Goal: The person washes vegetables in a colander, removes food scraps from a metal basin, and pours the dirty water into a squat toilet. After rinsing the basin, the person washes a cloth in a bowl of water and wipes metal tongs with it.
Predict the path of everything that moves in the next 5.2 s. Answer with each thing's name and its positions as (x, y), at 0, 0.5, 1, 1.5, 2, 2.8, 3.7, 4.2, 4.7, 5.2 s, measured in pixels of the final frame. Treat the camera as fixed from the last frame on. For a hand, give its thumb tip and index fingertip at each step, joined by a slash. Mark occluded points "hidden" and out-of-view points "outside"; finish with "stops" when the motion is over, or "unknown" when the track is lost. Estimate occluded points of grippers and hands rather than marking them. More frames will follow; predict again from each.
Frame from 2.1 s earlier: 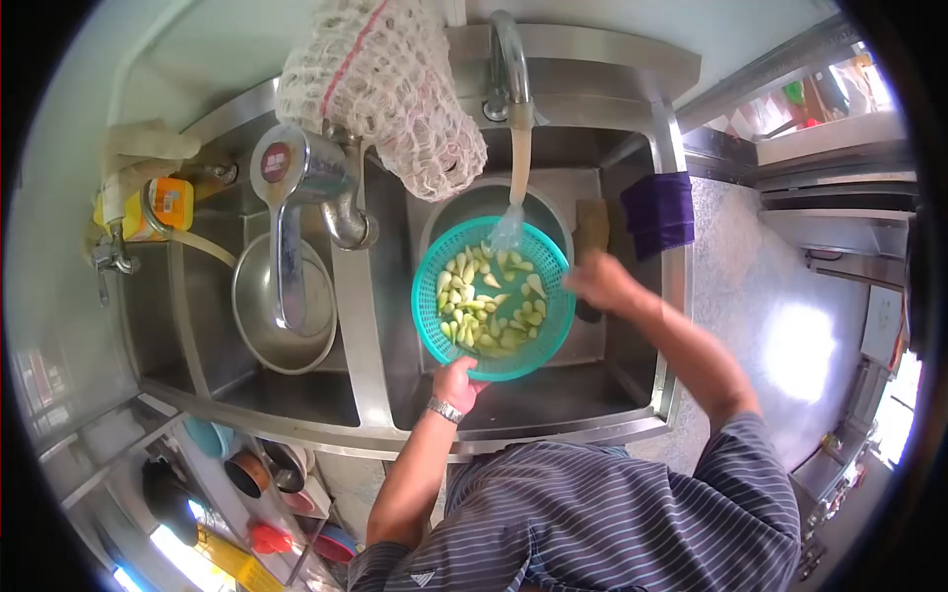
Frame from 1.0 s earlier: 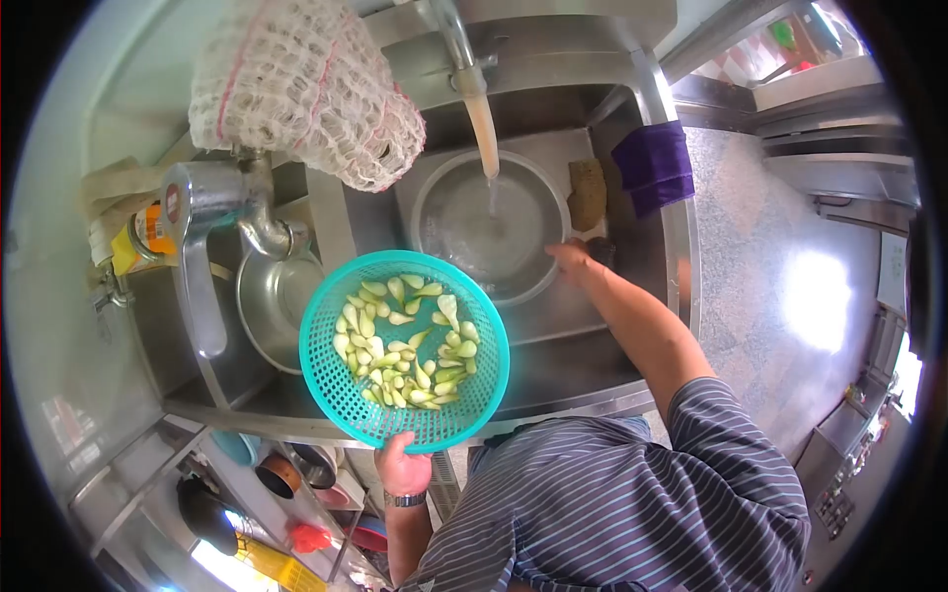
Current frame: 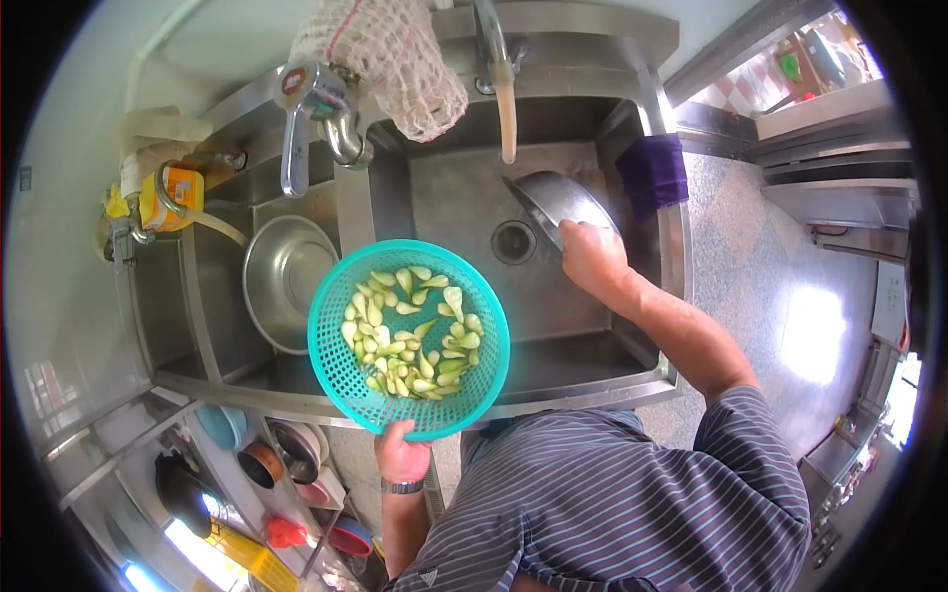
teal plastic colander of vegetables: (409, 339) (421, 332) (490, 261) (496, 229) stops
shallow steel bowl: (563, 212) (538, 228) (506, 195) (497, 232) stops
beige rubber faucet hose: (507, 118) (507, 118) (507, 118) (507, 118) (493, 130) (466, 131) (481, 125) (485, 123) (495, 131) (495, 131)
small metal faucet handle: (518, 58) (518, 58) (518, 58) (502, 67) hidden hidden hidden hidden (517, 90) (517, 90)
left hand: (406, 424)/(401, 395) (409, 414)/(406, 386) (464, 315)/(465, 312) (469, 321)/(466, 319) (459, 357)/(454, 346) (458, 368)/(454, 356) (458, 369)/(453, 356) (457, 368)/(452, 355) (459, 369)/(456, 356) (469, 381)/(464, 366)
right hand: (570, 246)/(574, 242) (564, 219)/(566, 216) (572, 238)/(579, 234) (522, 68)/(513, 50) (526, 137)/(517, 114) (477, 144)/(486, 130) (483, 148)/(496, 136) (474, 153)/(487, 134) (532, 205)/(528, 200) (518, 214)/(512, 211)

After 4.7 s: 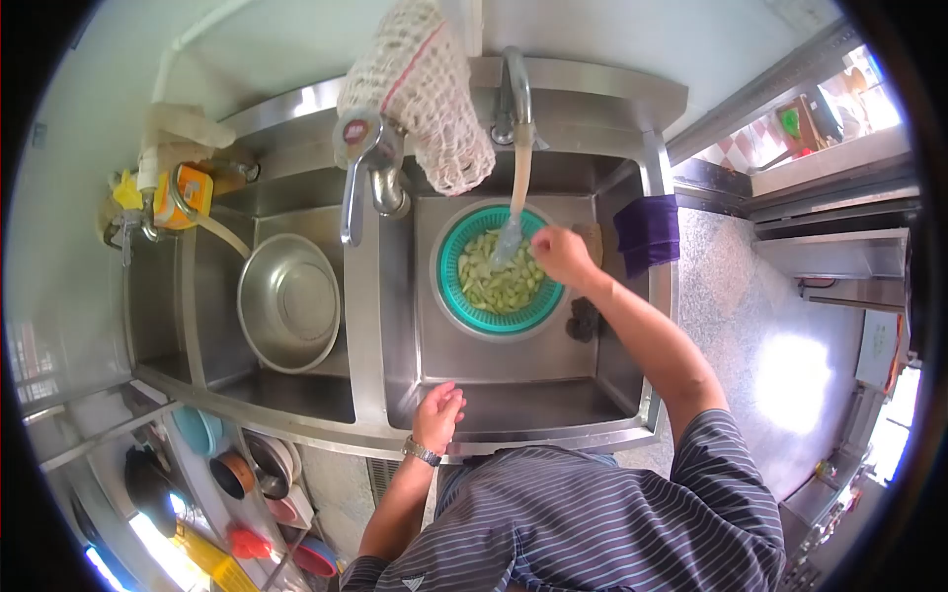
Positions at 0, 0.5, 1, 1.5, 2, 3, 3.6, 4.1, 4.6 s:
left hand: (458, 395)/(455, 384) (467, 407)/(462, 394) (458, 413)/(454, 400) (460, 406)/(455, 394) (452, 410)/(448, 398) (475, 445)/(470, 422) (566, 420)/(548, 422) (695, 386)/(686, 364) (759, 280)/(749, 266)
right hand: (541, 249)/(537, 243) (526, 256)/(520, 253) (546, 289)/(547, 278) (551, 174)/(552, 167) (532, 112)/(533, 113) (582, 431)/(580, 419) (704, 463)/(701, 458) (767, 429)/(765, 425) (748, 396)/(750, 398)

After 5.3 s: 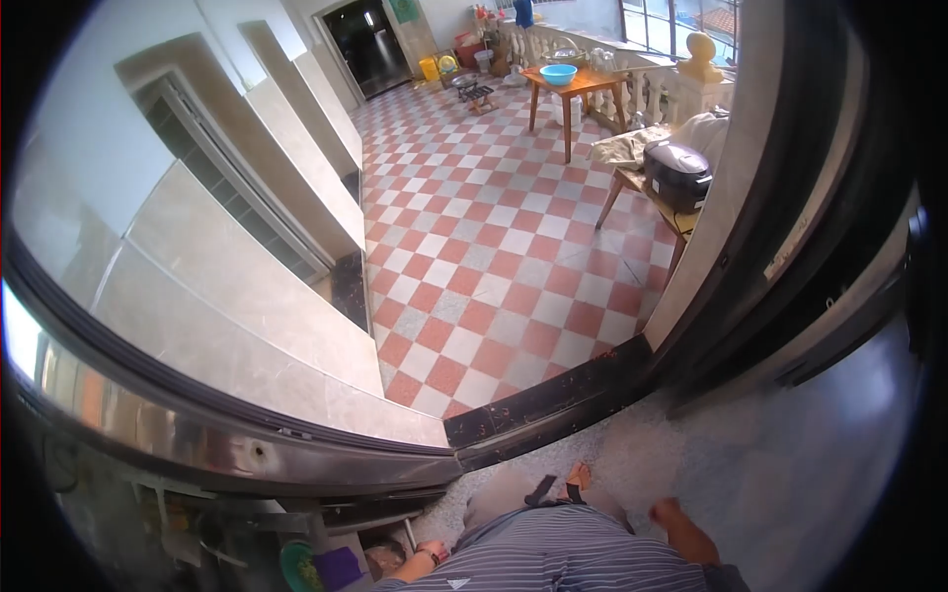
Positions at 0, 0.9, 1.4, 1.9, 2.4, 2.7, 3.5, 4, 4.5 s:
left hand: (442, 541)/(446, 549) (423, 292)/(424, 295) (426, 265)/(429, 269) (404, 203)/(403, 203) (401, 148)/(402, 148) (403, 141)/(404, 143) (396, 99)/(397, 102) (402, 95)/(402, 98) (403, 71)/(402, 73)
right hand: (649, 512)/(651, 514) (613, 357)/(616, 358) (568, 230)/(569, 230) (507, 158)/(508, 159) (500, 151)/(502, 153) (474, 103)/(474, 105) (463, 107)/(464, 109) (450, 65)/(450, 67) (455, 72)/(455, 73)

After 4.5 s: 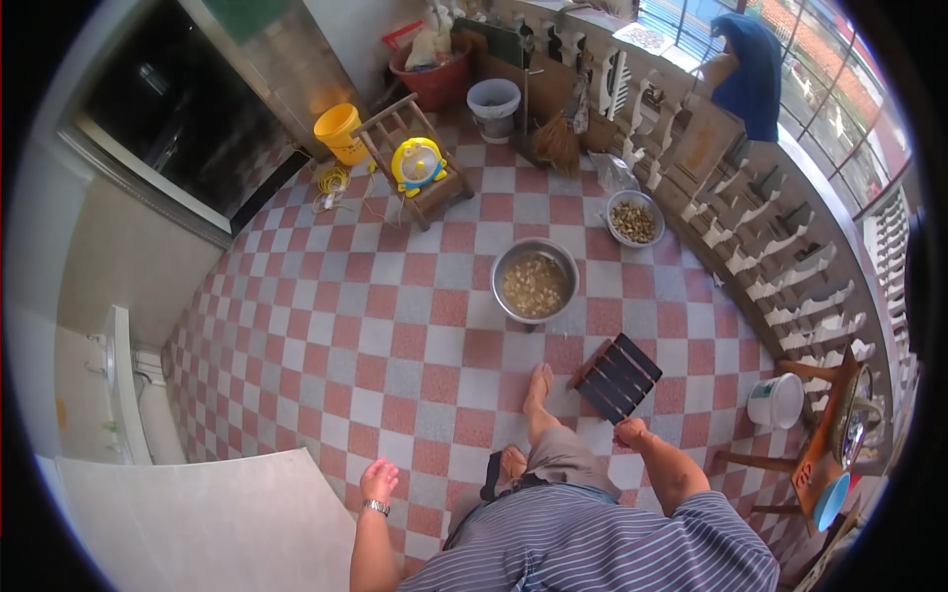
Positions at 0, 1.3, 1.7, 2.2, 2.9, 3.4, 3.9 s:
large steel basin: (535, 280) (529, 272) (494, 245) (461, 190) (448, 111) (443, 85) (439, 70)
handful of vegetable peel scraps: (533, 284) (524, 269) (490, 240) (465, 198) (450, 123) (451, 94) (439, 69)
left hand: (388, 468)/(385, 462) (393, 395)/(390, 398) (439, 299)/(440, 298) (426, 237)/(429, 230) (400, 130)/(409, 129) (407, 96)/(412, 97) (417, 76)/(421, 78)
right hand: (614, 429)/(612, 429) (558, 295)/(559, 296) (543, 265)/(541, 267) (519, 163)/(526, 147) (448, 110)/(448, 113) (447, 74)/(451, 74) (441, 65)/(445, 67)

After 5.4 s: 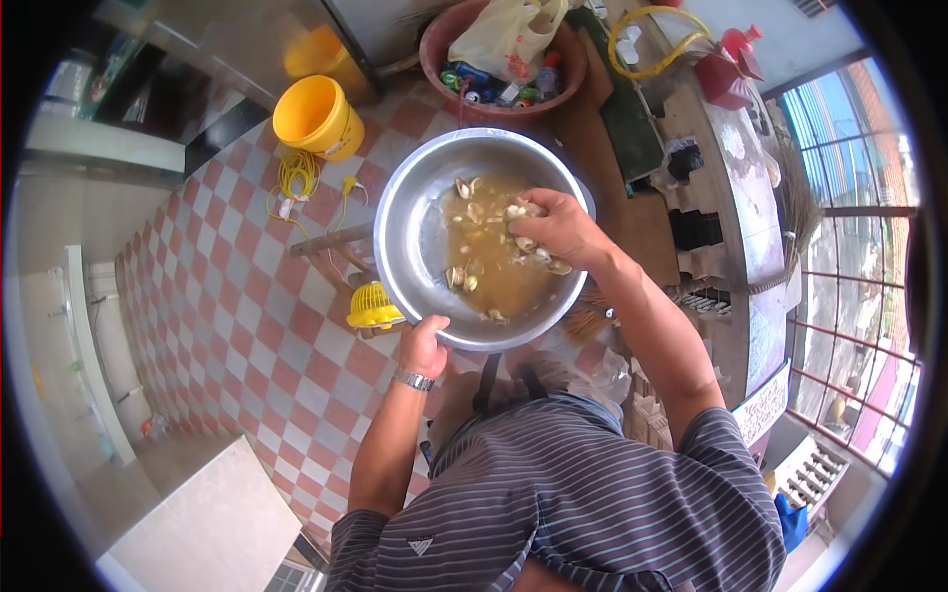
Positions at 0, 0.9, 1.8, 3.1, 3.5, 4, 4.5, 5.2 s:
large steel basin: (483, 240) (489, 235) (475, 228) (484, 235) (488, 238) (490, 233) (496, 227) (501, 226)
handful of vegetable peel scraps: (533, 234) (563, 207) (607, 198) hidden hidden hidden hidden hidden
handful of vegetable peel scraps: (462, 278) (473, 269) (463, 263) (477, 271) (475, 275) (483, 267) (475, 276) (511, 268)
left hand: (442, 318)/(440, 300) (449, 309)/(447, 290) (435, 302)/(436, 283) (447, 315)/(445, 289) (447, 319)/(443, 294) (449, 314)/(446, 291) (453, 303)/(451, 289) (460, 299)/(464, 281)
right hand: (515, 226)/(512, 212) (551, 180)/(545, 176) (603, 170)/(598, 166) (492, 216)/(486, 199) (496, 217)/(500, 205) (505, 267)/(510, 252) (482, 300)/(484, 293) (496, 245)/(486, 252)

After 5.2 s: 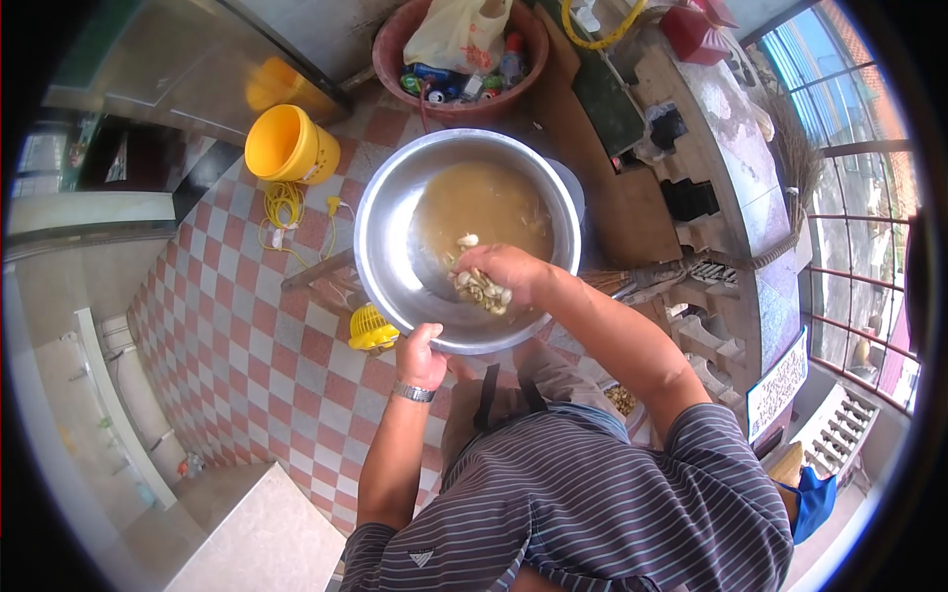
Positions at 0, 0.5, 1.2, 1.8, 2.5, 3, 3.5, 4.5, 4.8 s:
large steel basin: (467, 241) (457, 236) (443, 237) (448, 236) (454, 248) (449, 247) (452, 247) (448, 228) (447, 230)
handful of vegetable peel scraps: (480, 287) (529, 227) (560, 191) hidden hidden hidden hidden hidden hidden
small clump of vegetable peel scraps: hidden hidden (454, 254) (473, 223) (478, 250) (462, 311) (460, 311) (561, 187) (551, 195)
left hand: (435, 326)/(438, 305) (427, 321)/(428, 301) (415, 323)/(414, 301) (421, 323)/(419, 302) (423, 331)/(418, 308) (417, 333)/(412, 311) (421, 330)/(420, 311) (418, 316)/(415, 292) (419, 315)/(414, 290)
right hand: (460, 267)/(452, 274) (518, 199)/(505, 205) (576, 163)/(568, 176) (500, 179)/(495, 174) (477, 259)/(477, 249) (463, 322)/(467, 315) (456, 321)/(464, 320) (570, 160)/(563, 170) (578, 169)/(569, 176)

